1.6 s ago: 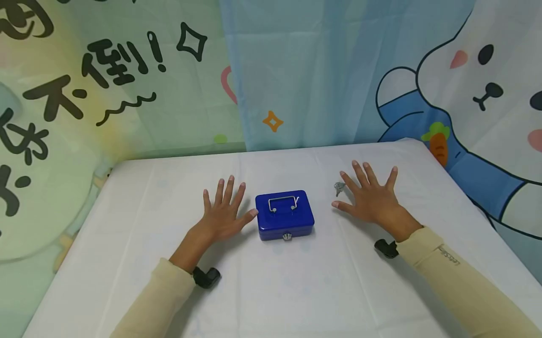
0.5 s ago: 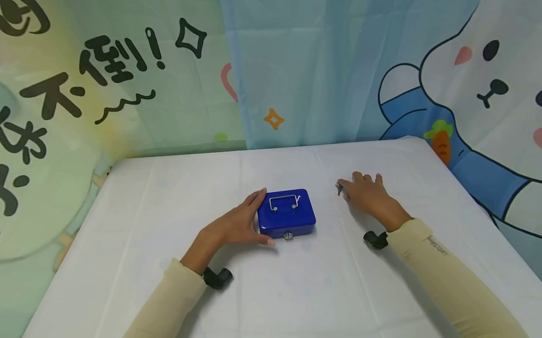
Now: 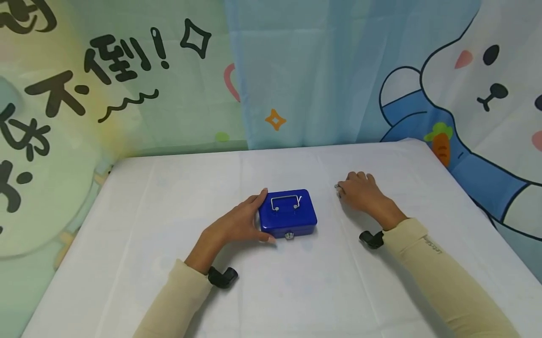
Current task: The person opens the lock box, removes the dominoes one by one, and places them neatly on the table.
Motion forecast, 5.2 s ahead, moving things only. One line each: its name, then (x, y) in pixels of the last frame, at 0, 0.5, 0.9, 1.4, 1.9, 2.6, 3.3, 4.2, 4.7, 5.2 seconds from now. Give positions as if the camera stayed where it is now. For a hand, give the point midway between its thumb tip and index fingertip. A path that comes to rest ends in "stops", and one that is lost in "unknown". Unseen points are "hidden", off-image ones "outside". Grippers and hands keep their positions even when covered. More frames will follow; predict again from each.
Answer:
small silver keys on a ring: (339, 191) (334, 186) (335, 183) (338, 181) (341, 184) (338, 185) (334, 203) (328, 224) (325, 230) (315, 231)
right hand: (348, 187) (341, 188) (341, 186) (347, 182) (351, 185) (346, 188) (343, 202) (337, 222) (335, 228) (326, 234)

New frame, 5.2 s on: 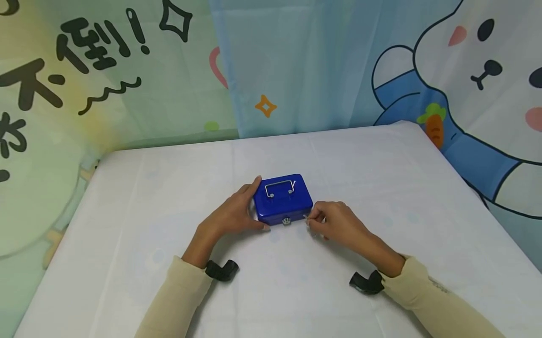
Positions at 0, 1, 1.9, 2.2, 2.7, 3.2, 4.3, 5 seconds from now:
small silver keys on a ring: (308, 220) (290, 226) (289, 217) (288, 217) (287, 216) (287, 218) (283, 225) (280, 225)
right hand: (319, 222) (306, 228) (303, 222) (300, 221) stops

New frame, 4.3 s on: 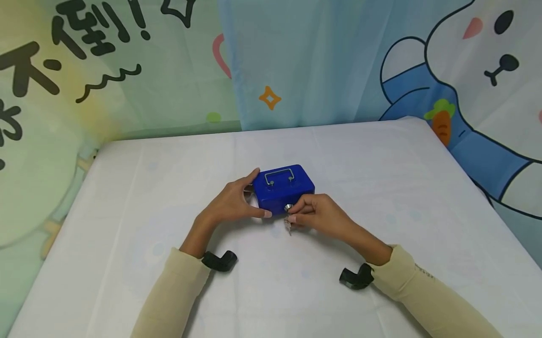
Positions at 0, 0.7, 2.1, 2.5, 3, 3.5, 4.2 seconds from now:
right hand: (301, 216) (300, 216) (310, 194) stops

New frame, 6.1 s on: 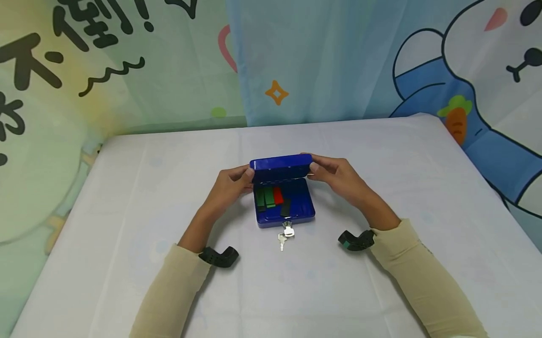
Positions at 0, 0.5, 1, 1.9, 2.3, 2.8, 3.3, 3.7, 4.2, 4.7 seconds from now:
right hand: (316, 161) (317, 160) (318, 160) (317, 168) (328, 165) (317, 172) (305, 185) (299, 187) (293, 185) (292, 187)

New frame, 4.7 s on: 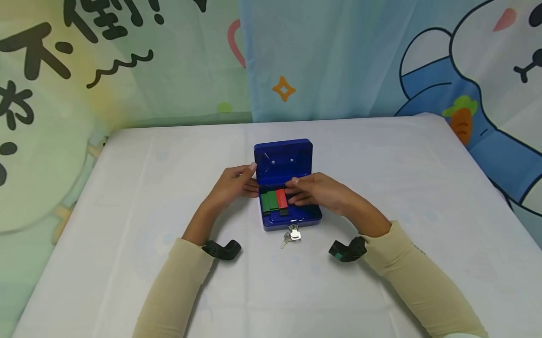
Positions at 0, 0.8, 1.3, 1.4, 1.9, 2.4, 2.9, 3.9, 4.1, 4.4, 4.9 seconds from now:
red domino: (282, 198) (281, 200) (282, 206) (283, 208) (284, 213) (283, 213) (284, 210) (322, 177) (327, 178) (333, 180) (330, 185)
left hand: (271, 168) (271, 169) (270, 169) (270, 169) (271, 169) (271, 169) (271, 168) (271, 171) (272, 175) (272, 180) (272, 180)
right hand: (299, 183) (294, 195) (292, 201) (292, 202) (292, 207) (292, 208) (292, 202) (331, 169) (336, 170) (340, 172) (336, 176)

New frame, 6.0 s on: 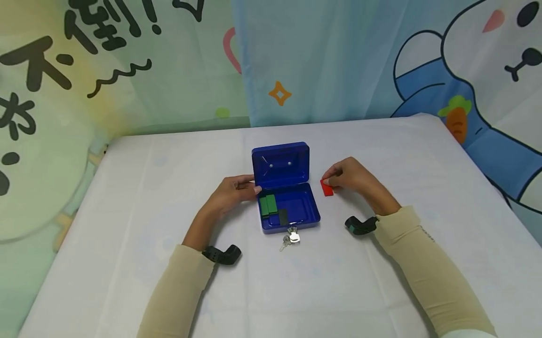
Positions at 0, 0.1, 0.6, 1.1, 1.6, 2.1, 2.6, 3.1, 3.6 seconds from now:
right hand: (334, 181) (334, 181) (334, 180) (340, 174) (331, 172) (315, 184) (296, 200) (296, 203) (296, 199)

